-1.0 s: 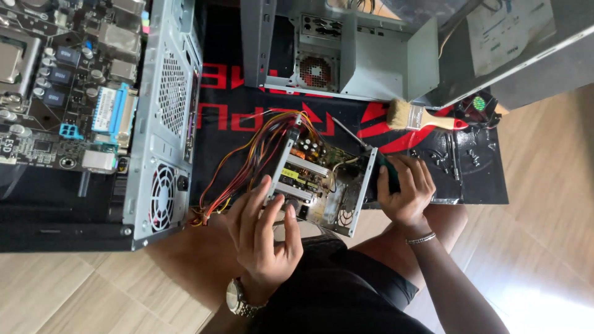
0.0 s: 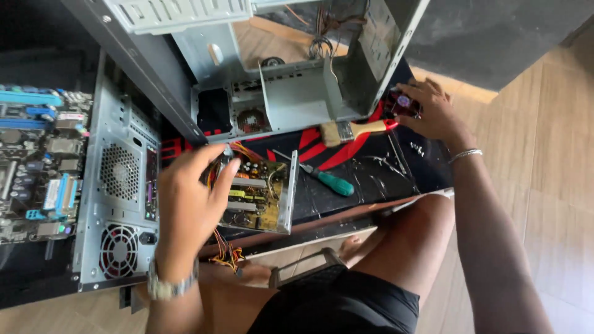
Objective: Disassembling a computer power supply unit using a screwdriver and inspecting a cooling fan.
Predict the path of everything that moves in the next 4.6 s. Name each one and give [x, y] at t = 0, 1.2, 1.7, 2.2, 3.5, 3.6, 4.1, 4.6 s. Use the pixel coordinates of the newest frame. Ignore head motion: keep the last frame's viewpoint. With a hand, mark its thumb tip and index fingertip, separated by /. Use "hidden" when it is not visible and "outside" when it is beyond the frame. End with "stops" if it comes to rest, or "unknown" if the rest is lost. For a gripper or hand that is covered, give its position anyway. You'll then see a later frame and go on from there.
black cooling fan with red blades: [404, 103] [296, 106] [259, 103] [255, 105] [254, 114] [255, 116] [257, 117] [254, 112]
left hand: [235, 162]/[225, 149] [248, 132]/[244, 54] [252, 132]/[262, 72] [244, 127]/[264, 73] [241, 122]/[275, 85] [242, 124]/[275, 88] [244, 124]/[279, 90] [238, 119]/[272, 84]
right hand: [399, 120]/[398, 86] [302, 62]/[275, 128] [297, 114]/[287, 90] [301, 131]/[293, 112] [284, 137]/[275, 114] [282, 139]/[271, 113] [280, 138]/[272, 119] [290, 141]/[296, 136]

